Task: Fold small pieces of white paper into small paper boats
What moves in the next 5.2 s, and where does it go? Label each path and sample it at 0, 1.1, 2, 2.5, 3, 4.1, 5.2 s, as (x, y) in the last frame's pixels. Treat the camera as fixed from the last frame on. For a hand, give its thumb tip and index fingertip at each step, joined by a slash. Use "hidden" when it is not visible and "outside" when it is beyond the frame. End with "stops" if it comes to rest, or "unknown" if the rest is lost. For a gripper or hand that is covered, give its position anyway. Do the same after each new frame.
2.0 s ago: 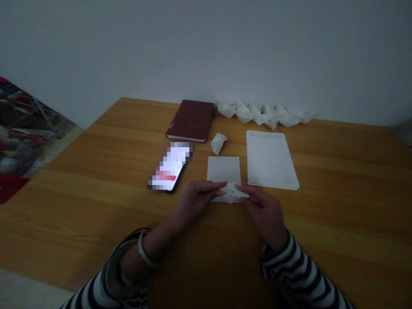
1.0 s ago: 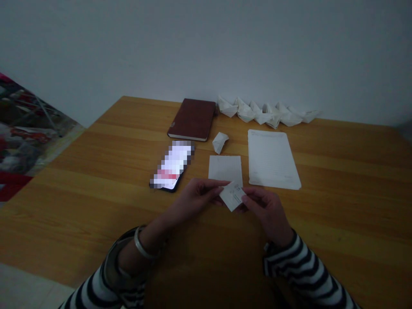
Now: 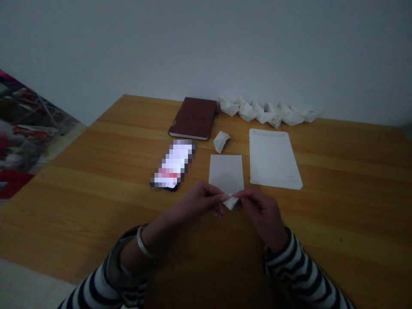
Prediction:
small white folded paper boat: (231, 203) (233, 197) (240, 190) (242, 191) (242, 192) (236, 213) (238, 190)
left hand: (232, 197)/(228, 210) (232, 199)/(236, 194) (234, 195)/(239, 189) (235, 202)/(243, 189) (236, 204)/(241, 204) (234, 202)/(231, 198) (236, 196)/(228, 192)
right hand: (243, 198)/(235, 199) (238, 197)/(240, 197) (241, 193)/(242, 194) (239, 196)/(236, 193) (239, 196)/(238, 194) (234, 207)/(234, 208) (242, 192)/(248, 199)

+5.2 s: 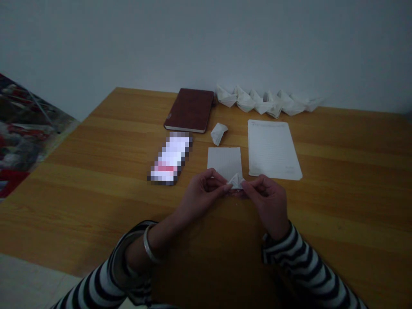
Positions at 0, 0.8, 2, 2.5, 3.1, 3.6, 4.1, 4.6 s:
small white folded paper boat: (236, 182) (233, 183) (239, 185) (238, 183) (231, 189) (233, 186) (232, 193) (233, 191)
left hand: (234, 187)/(226, 184) (235, 189)/(233, 180) (236, 194)/(240, 193) (234, 195)/(239, 195) (230, 191)/(236, 185) (236, 190)/(233, 206) (229, 179)/(235, 198) (233, 186)/(226, 200)
right hand: (240, 183)/(247, 190) (234, 189)/(244, 179) (235, 191)/(232, 176) (236, 189)/(233, 170) (238, 194)/(231, 180) (242, 192)/(237, 187) (241, 193)/(233, 197) (228, 195)/(232, 206)

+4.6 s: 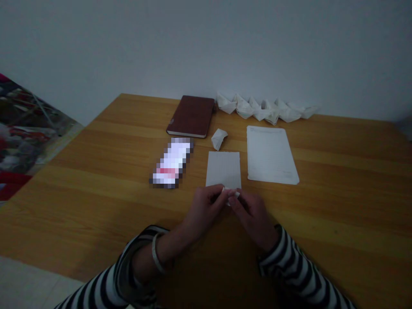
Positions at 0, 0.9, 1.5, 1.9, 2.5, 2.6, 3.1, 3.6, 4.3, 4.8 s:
left hand: (232, 190)/(226, 203) (229, 194)/(231, 192) (234, 196)/(237, 193) (224, 182)/(226, 182) (229, 203)/(232, 196) (228, 202)/(233, 194) (227, 202)/(229, 199) (225, 200)/(233, 199) (225, 193)/(227, 187) (225, 195)/(235, 187)
right hand: (228, 198)/(231, 209) (235, 196)/(228, 185) (239, 194)/(238, 192) (235, 196)/(237, 194) (235, 199)/(237, 200) (236, 198)/(237, 200) (234, 200)/(237, 202) (236, 200)/(238, 203) (241, 196)/(239, 195) (242, 196)/(237, 192)

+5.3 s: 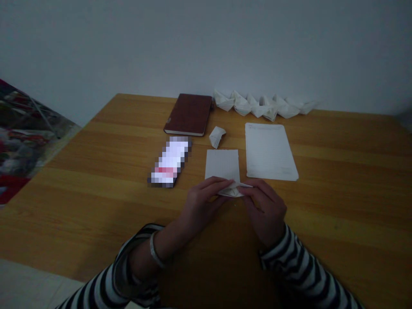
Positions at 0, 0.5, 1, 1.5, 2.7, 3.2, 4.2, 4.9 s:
small white folded paper boat: (234, 191) (231, 190) (231, 188) (230, 187) (233, 190) (233, 188) (238, 191) (229, 179)
left hand: (230, 197)/(237, 184) (230, 193)/(232, 191) (232, 193)/(227, 189) (227, 181)/(224, 177) (229, 187)/(222, 179) (230, 191)/(233, 178) (223, 200)/(231, 195) (226, 181)/(230, 172)
right hand: (246, 192)/(238, 192) (236, 192)/(235, 193) (236, 190)/(237, 189) (236, 188)/(240, 180) (237, 188)/(240, 171) (246, 183)/(239, 179) (234, 191)/(230, 193) (234, 191)/(232, 178)

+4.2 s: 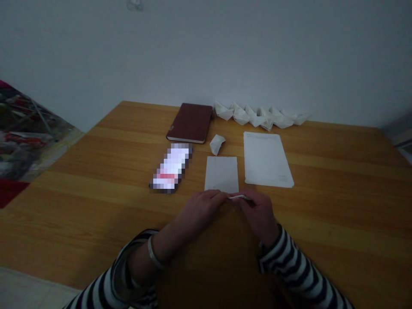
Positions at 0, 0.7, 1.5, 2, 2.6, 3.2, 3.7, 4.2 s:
small white folded paper boat: (237, 197) (228, 186) (229, 187) (229, 189) (230, 189) (231, 194) (251, 185) (241, 185)
small white folded paper boat: (217, 144) (217, 144) (217, 144) (217, 144) (217, 144) (217, 144) (223, 139) (229, 165)
left hand: (222, 205)/(230, 201) (226, 187)/(230, 179) (228, 188)/(237, 189) unknown
right hand: (233, 197)/(230, 199) (233, 197)/(231, 184) (232, 194)/(234, 182) (231, 195)/(230, 187) (233, 192)/(227, 191) (231, 195)/(228, 194) (252, 185)/(248, 184) (243, 188)/(238, 186)

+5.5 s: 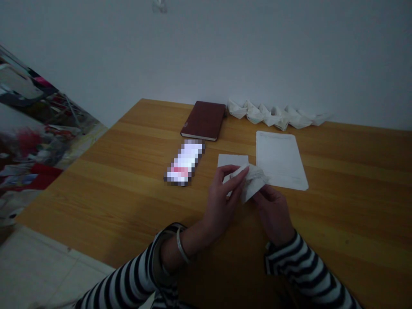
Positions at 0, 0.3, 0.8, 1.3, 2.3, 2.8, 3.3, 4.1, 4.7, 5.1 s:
small white folded paper boat: (255, 186) (257, 185) (258, 182) (254, 182) hidden hidden hidden hidden (233, 138) (233, 138)
small white folded paper boat: (245, 174) (246, 174) (252, 176) (246, 173) (261, 179) (261, 181) (254, 185) (235, 140) stops
small white paper sheet: (232, 161) (232, 161) (232, 161) (232, 161) (232, 161) (232, 161) (232, 161) (241, 181) (231, 200) (251, 249)
left hand: (241, 184)/(251, 168) (245, 189)/(256, 176) (248, 187)/(253, 175) (244, 183)/(249, 171) (255, 192)/(263, 178) (257, 195)/(249, 167) (253, 193)/(251, 170) (241, 156)/(240, 133) (235, 225)/(248, 209) (226, 202)/(229, 180)
right hand: (250, 190)/(249, 186) (250, 190)/(249, 187) (249, 188)/(250, 185) (253, 187)/(250, 185) (259, 185)/(259, 177) (255, 187)/(257, 189) (248, 195)/(247, 189) (261, 187)/(255, 183) stops

